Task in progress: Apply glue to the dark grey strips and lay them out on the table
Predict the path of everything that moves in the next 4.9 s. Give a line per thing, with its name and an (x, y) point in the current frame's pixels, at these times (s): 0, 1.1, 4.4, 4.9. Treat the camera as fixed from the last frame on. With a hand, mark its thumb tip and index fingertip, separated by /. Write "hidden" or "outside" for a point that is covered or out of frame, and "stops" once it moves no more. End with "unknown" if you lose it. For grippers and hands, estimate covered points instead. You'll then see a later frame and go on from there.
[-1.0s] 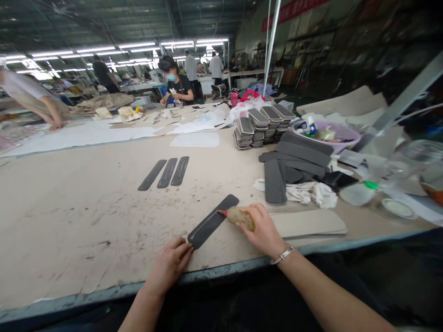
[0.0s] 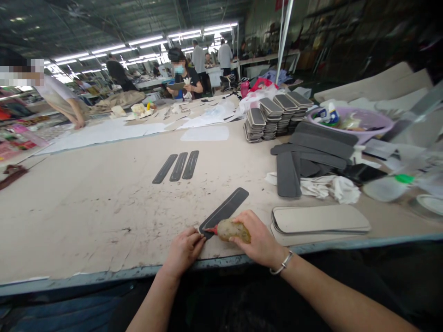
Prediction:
glue bottle with red nozzle: (230, 231) (240, 222) hidden (283, 190)
dark grey strip: (224, 211) (222, 210) (205, 194) (208, 144)
left hand: (204, 239)/(204, 244) (205, 236)/(204, 242) (173, 181)/(171, 181) (204, 152)/(201, 157)
right hand: (236, 238)/(233, 224) (244, 229)/(244, 216) unknown

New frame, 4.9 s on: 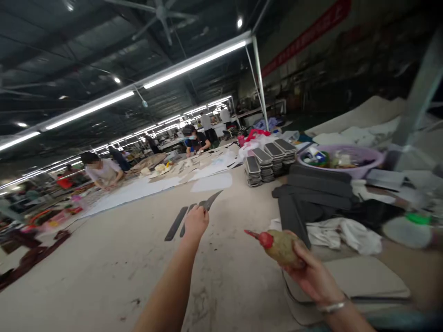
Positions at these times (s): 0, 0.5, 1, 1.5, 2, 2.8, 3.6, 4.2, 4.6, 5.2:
glue bottle with red nozzle: (279, 247) (270, 254) (274, 254) (318, 224) (334, 223) (280, 250) (237, 294) (257, 266) (267, 249) (241, 292)
dark grey strip: (210, 200) (211, 211) stops
dark grey strip: hidden hidden hidden (290, 232) (292, 218) (234, 262) (236, 266) (236, 270) (235, 269) (236, 266)
left hand: (205, 211)/(204, 214) (209, 226)/(207, 229) (209, 226)/(206, 229) (287, 234)/(281, 231) (297, 238)/(293, 239) (214, 288)/(220, 283) (215, 307)/(220, 307) (217, 304)/(219, 306) (217, 302)/(219, 307) (217, 303)/(218, 311)
right hand: (294, 244)/(287, 234) (288, 249)/(280, 238) (288, 250)/(282, 239) (340, 230)/(334, 226) (359, 227)/(352, 226) (296, 251)/(296, 241) (244, 305)/(240, 286) (261, 273)/(259, 261) (270, 257)/(271, 245) (246, 303)/(243, 284)

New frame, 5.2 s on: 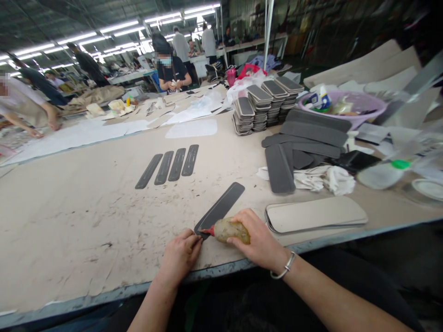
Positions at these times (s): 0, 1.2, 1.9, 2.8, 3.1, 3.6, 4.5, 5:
glue bottle with red nozzle: (228, 231) (248, 207) (263, 188) (260, 196) (291, 179) (313, 172) (299, 176) (349, 162)
dark grey strip: (219, 208) (218, 209) (217, 209) (217, 209) (218, 191) (210, 127) (204, 156) (203, 156)
left hand: (200, 239)/(200, 245) (201, 238)/(200, 242) (202, 238)/(201, 242) (203, 238)/(202, 242) (196, 209)/(192, 214) (197, 121)/(188, 123) (204, 168)/(200, 170) (266, 175)/(259, 173)
right hand: (232, 239)/(231, 224) (249, 215)/(251, 202) (263, 193)/(268, 183) (261, 198)/(267, 188) (300, 180)/(305, 174) (332, 172)/(327, 168) (315, 174)/(311, 171) (378, 165)/(368, 166)

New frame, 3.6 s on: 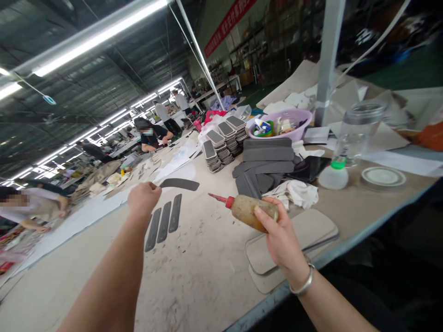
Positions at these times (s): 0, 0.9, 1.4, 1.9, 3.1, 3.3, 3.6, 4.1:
glue bottle with red nozzle: (251, 211) (239, 220) (274, 193) (276, 195) (202, 289) (200, 293) (207, 280) (227, 242)
dark grey strip: (179, 183) (187, 204) stops
dark grey strip: hidden hidden (250, 199) (248, 197) (207, 259) (207, 259) (206, 260) (206, 262)
left hand: (159, 190)/(154, 193) (186, 220)/(185, 222) (236, 211)/(232, 210) (252, 213)/(253, 217) (188, 311)/(192, 301) (188, 311)/(193, 301) (188, 309)/(193, 302) (189, 307)/(193, 301)
right hand: (259, 210)/(265, 201) (246, 217)/(253, 208) (291, 193)/(293, 190) (293, 193)/(294, 190) (209, 297)/(203, 280) (207, 301)/(201, 285) (212, 288)/(206, 275) (231, 247)/(229, 236)

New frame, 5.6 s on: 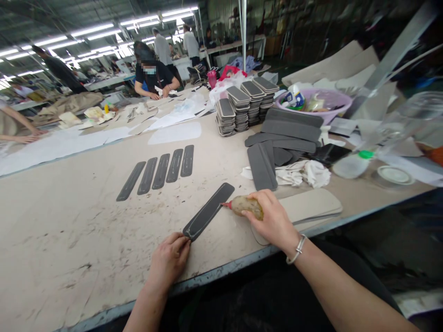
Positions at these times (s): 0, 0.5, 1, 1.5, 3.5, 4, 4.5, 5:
glue bottle with red nozzle: (244, 207) (223, 227) (250, 188) (252, 192) (280, 177) (281, 178) (304, 164) (320, 161)
dark grey strip: (209, 210) (209, 210) (208, 212) (208, 212) (203, 158) (199, 156) stops
dark grey strip: hidden hidden hidden hidden hidden hidden (287, 161) (295, 155)
left hand: (189, 243)/(190, 242) (189, 243)/(190, 242) (190, 242)/(190, 241) (189, 242)/(190, 242) (209, 174)/(208, 175) (204, 168)/(201, 170) (208, 165)/(206, 164) (268, 183)/(261, 181)
right hand: (247, 212)/(247, 200) (227, 231)/(225, 218) (251, 193)/(255, 183) (254, 197)/(257, 186) (300, 173)/(295, 167) (297, 173)/(294, 168) (329, 163)/(321, 161) (349, 160)/(334, 160)

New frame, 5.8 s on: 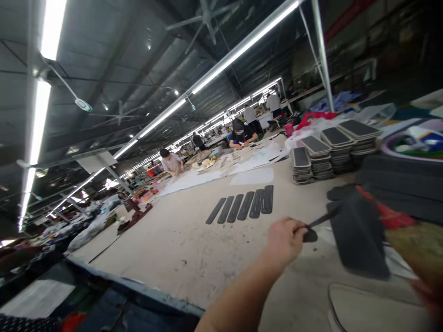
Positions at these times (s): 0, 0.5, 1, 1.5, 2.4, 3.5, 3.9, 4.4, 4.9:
glue bottle with red nozzle: (414, 247) (334, 269) (277, 285) (269, 290) (327, 273) (288, 293) (330, 279) (310, 280) (328, 265)
dark grey strip: (325, 219) (278, 272) (274, 265) stops
left hand: (308, 231)/(310, 229) (252, 288)/(260, 282) (249, 291)/(254, 290) (250, 290)/(253, 291) (249, 290)/(251, 288) (249, 288)/(252, 291) (250, 288)/(252, 290) stops

